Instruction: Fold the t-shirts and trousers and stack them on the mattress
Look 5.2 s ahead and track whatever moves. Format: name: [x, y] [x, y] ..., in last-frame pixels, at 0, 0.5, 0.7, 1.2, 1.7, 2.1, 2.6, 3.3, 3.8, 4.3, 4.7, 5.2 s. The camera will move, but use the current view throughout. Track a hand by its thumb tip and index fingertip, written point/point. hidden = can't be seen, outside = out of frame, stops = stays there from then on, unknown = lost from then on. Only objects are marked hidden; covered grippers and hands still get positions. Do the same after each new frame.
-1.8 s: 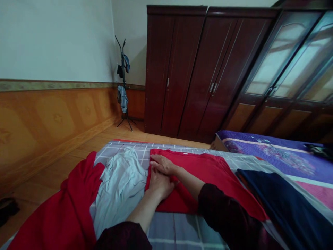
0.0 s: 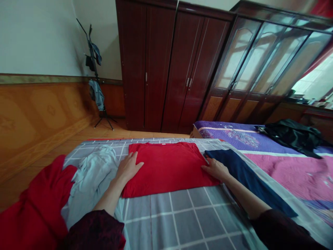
plain red t-shirt: [166, 168] [163, 167] [160, 168] [146, 164] [146, 166] [146, 167] [150, 168] [154, 170] [171, 190] stops
left hand: [141, 163]/[137, 152] [128, 152]/[127, 150] [125, 152]/[125, 149] [130, 152]/[131, 154] [133, 162]/[135, 156] [130, 162]/[133, 159] [132, 163]/[134, 152] [135, 161]/[136, 150] [151, 167]/[153, 167] [145, 164]/[145, 167] [144, 165]/[144, 169] [170, 172]/[174, 166]
right hand: [202, 166]/[205, 163] [200, 164]/[200, 165] [194, 158]/[192, 160] [134, 174]/[132, 168] [143, 186]/[141, 189] [146, 196]/[143, 197] [182, 173]/[179, 179] [185, 177]/[180, 179] [198, 198]/[191, 196] [157, 231]/[156, 228] [159, 227]/[159, 229] [163, 222]/[159, 221]

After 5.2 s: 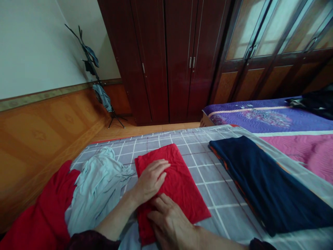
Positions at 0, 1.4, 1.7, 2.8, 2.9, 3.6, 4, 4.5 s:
left hand: [162, 172]/[168, 164] [174, 201]/[172, 176] [181, 211]/[170, 176] [180, 212]/[172, 175] [180, 212]/[172, 175] [180, 215]/[180, 184] [180, 212]/[183, 183] [180, 215]/[179, 184]
right hand: [152, 227]/[148, 225] [157, 211]/[152, 188] [166, 167]/[165, 154] [162, 165]/[162, 152] [158, 174]/[156, 160] [139, 168]/[141, 156] [127, 173]/[132, 157] [165, 153]/[170, 142]

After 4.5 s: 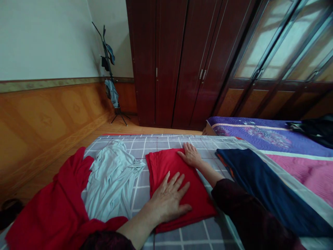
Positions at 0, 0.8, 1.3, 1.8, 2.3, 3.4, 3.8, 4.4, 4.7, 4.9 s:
left hand: [193, 211]/[191, 184] [200, 207]/[197, 177] [183, 159]/[179, 149] [169, 176]/[164, 161] [170, 193]/[165, 176] [168, 192]/[161, 173] [165, 190]/[159, 175] [155, 184]/[152, 182] [153, 171]/[149, 169] [156, 161]/[151, 155]
right hand: [176, 155]/[181, 145] [193, 210]/[191, 185] [194, 213]/[191, 186] [193, 212]/[191, 186] [193, 210]/[190, 185] [192, 209]/[190, 185] [193, 209]/[189, 185] [198, 199]/[198, 180] [203, 194]/[204, 189] [204, 193]/[205, 194]

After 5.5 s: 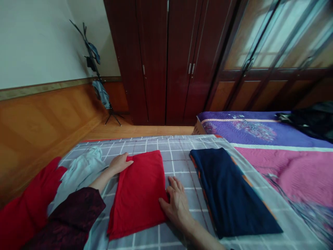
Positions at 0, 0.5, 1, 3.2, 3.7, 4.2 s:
plain red t-shirt: [140, 191] [144, 188] [220, 193] [214, 166] stops
red t-shirt with printed graphic: [29, 205] [29, 205] [29, 205] [29, 205] [29, 205] [16, 235]
left hand: [132, 161]/[130, 159] [143, 164]/[143, 162] [195, 152]/[193, 145] [219, 183]/[213, 161] [93, 161]/[91, 153] [36, 193]/[29, 193]
right hand: [163, 200]/[163, 197] [163, 203]/[162, 199] [269, 208]/[266, 207] unknown

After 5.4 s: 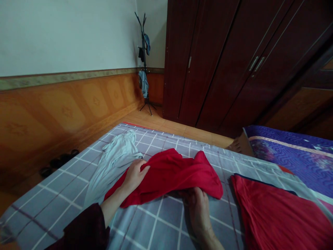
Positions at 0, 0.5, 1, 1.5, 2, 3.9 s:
red t-shirt with printed graphic: [169, 175] [161, 173] [143, 189] [142, 187] [128, 188] [82, 198]
left hand: [148, 166]/[148, 164] [119, 154]/[120, 154] [100, 166]/[103, 161] [112, 169]/[115, 166] [138, 183]/[145, 168] [6, 210]/outside
right hand: [192, 183]/[187, 184] [192, 182]/[188, 183] [191, 182]/[195, 174] [186, 188]/[187, 188] [167, 214]/[159, 211] [152, 190]/[144, 177]

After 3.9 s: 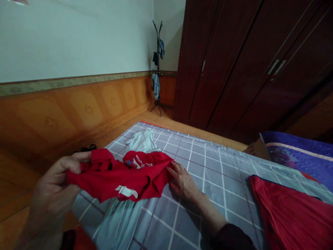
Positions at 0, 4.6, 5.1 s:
red t-shirt with printed graphic: [127, 177] [191, 191] [191, 187]
left hand: [88, 175]/[77, 175] [134, 175]/[130, 178] [170, 144]/[169, 143]

